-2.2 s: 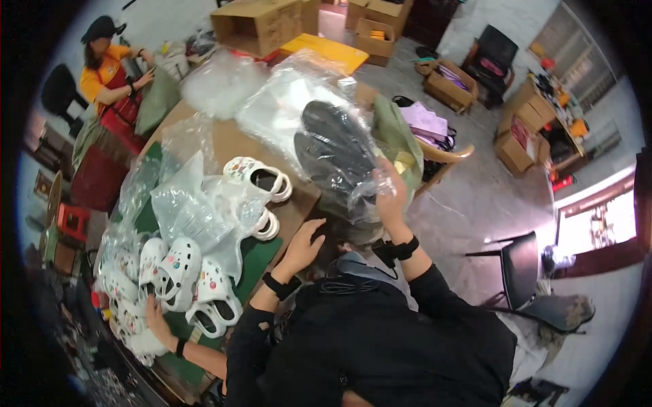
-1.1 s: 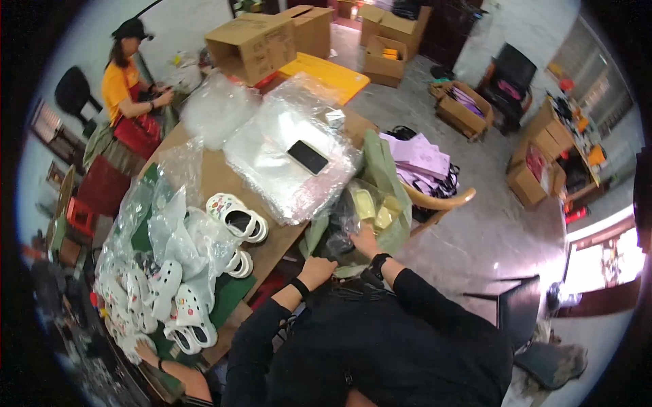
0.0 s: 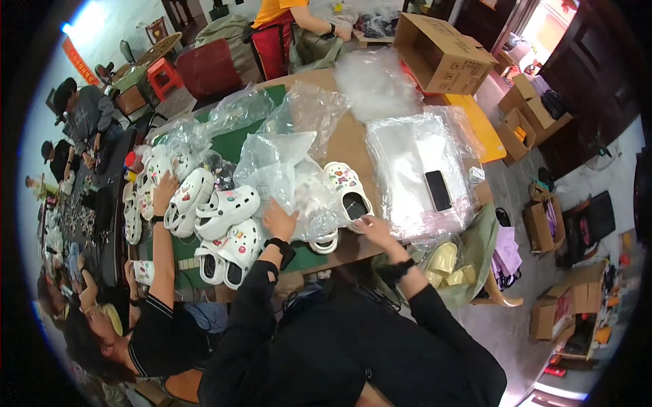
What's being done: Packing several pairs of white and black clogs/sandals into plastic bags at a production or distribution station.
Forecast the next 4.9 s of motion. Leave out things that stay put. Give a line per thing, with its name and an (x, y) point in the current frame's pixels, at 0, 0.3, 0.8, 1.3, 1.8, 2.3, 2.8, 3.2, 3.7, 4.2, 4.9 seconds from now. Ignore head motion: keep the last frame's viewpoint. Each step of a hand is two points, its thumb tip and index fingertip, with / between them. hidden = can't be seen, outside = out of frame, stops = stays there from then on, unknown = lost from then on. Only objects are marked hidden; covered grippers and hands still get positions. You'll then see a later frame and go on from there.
frosted plastic bag: (314, 201) (307, 206) (314, 192) (311, 187) (308, 193) (294, 193) (290, 191) (294, 198) (342, 127) (371, 108) (320, 185)
frosted plastic bag: (273, 165) (273, 165) (270, 156) (254, 122) (269, 162) (267, 137) (238, 150) (223, 143) (271, 143) (327, 182) hidden
left hand: (296, 214)/(272, 198) (288, 218)/(283, 213) (279, 213)/(274, 208) (261, 162)/(256, 154) (253, 183)/(251, 177) (246, 172)/(244, 162) (211, 185)/(203, 183) (201, 189)/(194, 186) (253, 175)/(246, 165) (332, 226)/(345, 213) (272, 193)/(265, 180)
right hand: (357, 222)/(363, 218) (328, 221)/(338, 222) (367, 190)/(365, 192) (373, 182)/(362, 183) (368, 187)/(373, 185) (343, 210)/(338, 195) (330, 212)/(328, 210) (336, 199)/(332, 201) (402, 131)/(387, 128) (399, 119)/(392, 122) (358, 211)/(361, 207)

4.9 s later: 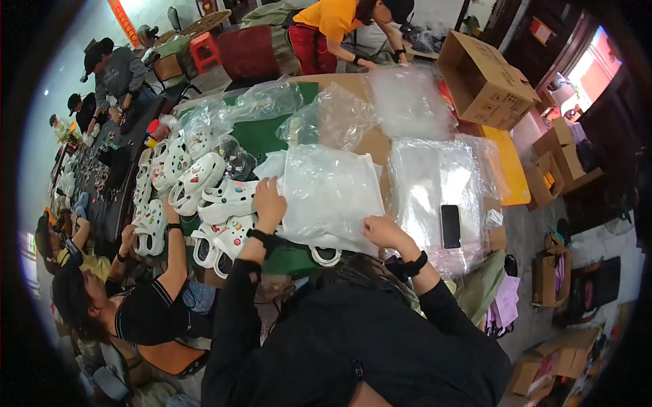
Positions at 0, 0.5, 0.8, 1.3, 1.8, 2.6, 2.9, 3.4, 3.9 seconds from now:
frosted plastic bag: (271, 166) (266, 175) (215, 165) (274, 161) (335, 182) (358, 198) (356, 211) (317, 188) (315, 182)
left hand: (281, 193)/(277, 179) (271, 183)/(269, 185) (263, 160)/(265, 163) (255, 144)/(272, 133) (276, 180)/(280, 177) (281, 203)/(271, 179) (310, 213)/(324, 198) (294, 243)/(308, 232) (307, 241)/(320, 226)
right hand: (363, 231)/(368, 228) (334, 240)/(328, 217) (336, 247)/(327, 229) (340, 221)/(341, 196) (397, 180)/(373, 188) (388, 189)/(382, 183) (385, 192)/(379, 190) (375, 157)/(385, 160) (379, 189)/(393, 171)

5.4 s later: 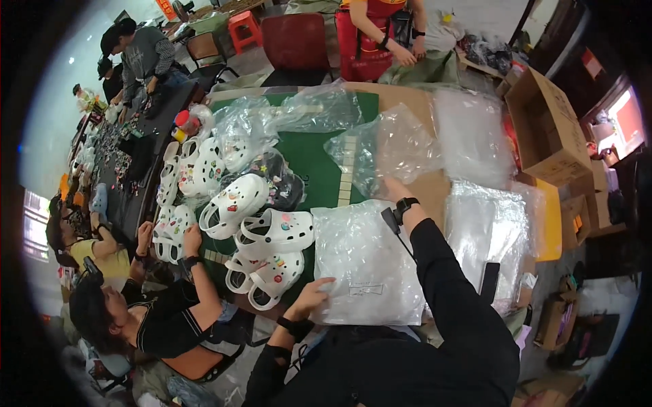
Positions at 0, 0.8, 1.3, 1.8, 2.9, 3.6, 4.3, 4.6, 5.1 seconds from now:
pair of white clogs with charms: hidden hidden hidden hidden (412, 303) (501, 304) (445, 315) (436, 312) (409, 315)
frosted plastic bag: (365, 265) (365, 265) (390, 253) (403, 248) (395, 253) (404, 251) (424, 229) stops
crinkled clear plastic bag: (387, 150) (397, 92) (396, 99) stops
left hand: (335, 293)/(346, 276) (345, 294)/(353, 277) (341, 279)/(349, 261) (350, 229)/(358, 224) (364, 240)/(369, 237) (376, 259)/(378, 241) (386, 288)/(387, 269) (382, 274)/(386, 262) (390, 243)/(398, 232)
right hand: (399, 172)/(394, 172) (365, 94)/(374, 89) (444, 155)/(438, 146) (473, 278)/(471, 270) (430, 281)/(435, 284) (508, 308)/(504, 313) (459, 317)/(461, 310) (451, 314)/(451, 308) (425, 314)/(434, 310)

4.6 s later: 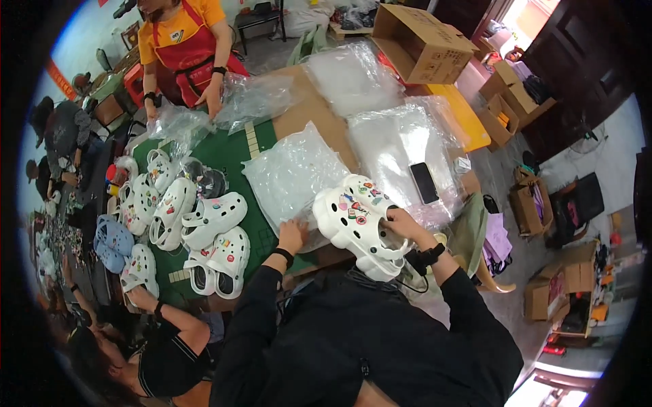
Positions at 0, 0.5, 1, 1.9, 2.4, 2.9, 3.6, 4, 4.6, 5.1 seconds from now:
pair of white clogs with charms: (361, 222) (333, 229) (331, 230) (330, 228) (348, 210) (345, 207) (341, 211) (360, 205) (351, 215) (334, 207)
frosted plastic bag: (293, 181) (293, 181) (293, 181) (293, 181) (293, 181) (293, 181) (293, 181) (293, 181) (293, 181) (310, 167)
left hand: (307, 234)/(305, 224) (291, 197)/(292, 185) (273, 207)/(279, 196) (281, 211)/(284, 188) (293, 220)/(304, 194) (309, 228)/(318, 201) (303, 206)/(301, 199) (313, 214)/(313, 212) (304, 220)/(302, 221) (297, 229)/(301, 238)
right hand: (382, 223)/(380, 219) (352, 229)/(360, 223) (344, 225)/(347, 220) (341, 222)/(347, 218) (355, 213)/(361, 213) (353, 212)/(360, 214) (339, 220)/(345, 219) (334, 216)/(339, 215) (336, 222)/(341, 227) (332, 217)/(337, 218)

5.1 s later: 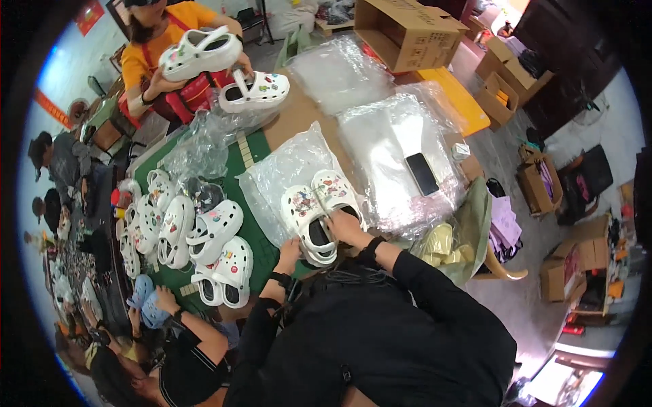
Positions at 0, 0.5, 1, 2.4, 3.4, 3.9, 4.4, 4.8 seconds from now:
pair of white clogs with charms: (322, 214) (323, 221) (323, 221) (316, 208) (281, 202) (285, 217) (287, 219) (270, 237)
frosted plastic bag: (285, 181) (276, 182) (304, 195) (317, 208) (298, 202) (301, 220) (301, 231) (300, 209)
left hand: (297, 235)/(302, 243) (290, 250)/(286, 252) (294, 266)/(291, 266) (282, 230)/(289, 236) (243, 229)/(256, 224) (256, 218)/(266, 198) (258, 218)/(267, 205) (294, 227)/(266, 194)
right hand: (328, 220)/(334, 220) (344, 205)/(345, 203) (367, 236)/(366, 232) (366, 190)/(366, 189) (367, 165)/(362, 156) (364, 223)/(356, 217) (323, 241)/(332, 234) (304, 190)/(305, 203)

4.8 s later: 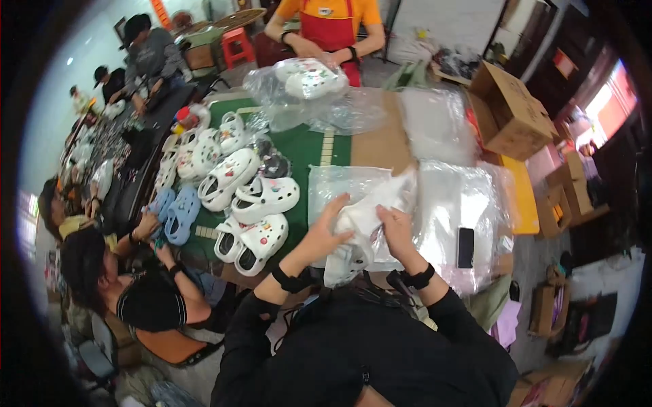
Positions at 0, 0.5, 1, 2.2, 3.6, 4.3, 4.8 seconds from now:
pair of white clogs with charms: (357, 236) (337, 230) (339, 227) (364, 226) (372, 201) (395, 130) (395, 130)
frosted plastic bag: (371, 224) (357, 215) (345, 221) (367, 225) (367, 201) (394, 133) (394, 133)
left hand: (353, 236)/(345, 195) (350, 259)/(309, 220) (334, 224)/(316, 219) (343, 219)/(347, 214) (325, 279)/(334, 263) (327, 279)/(332, 266) (342, 215)/(343, 211)
right hand: (378, 210)/(371, 221) (357, 214)/(354, 230) (379, 214)/(376, 208) unknown

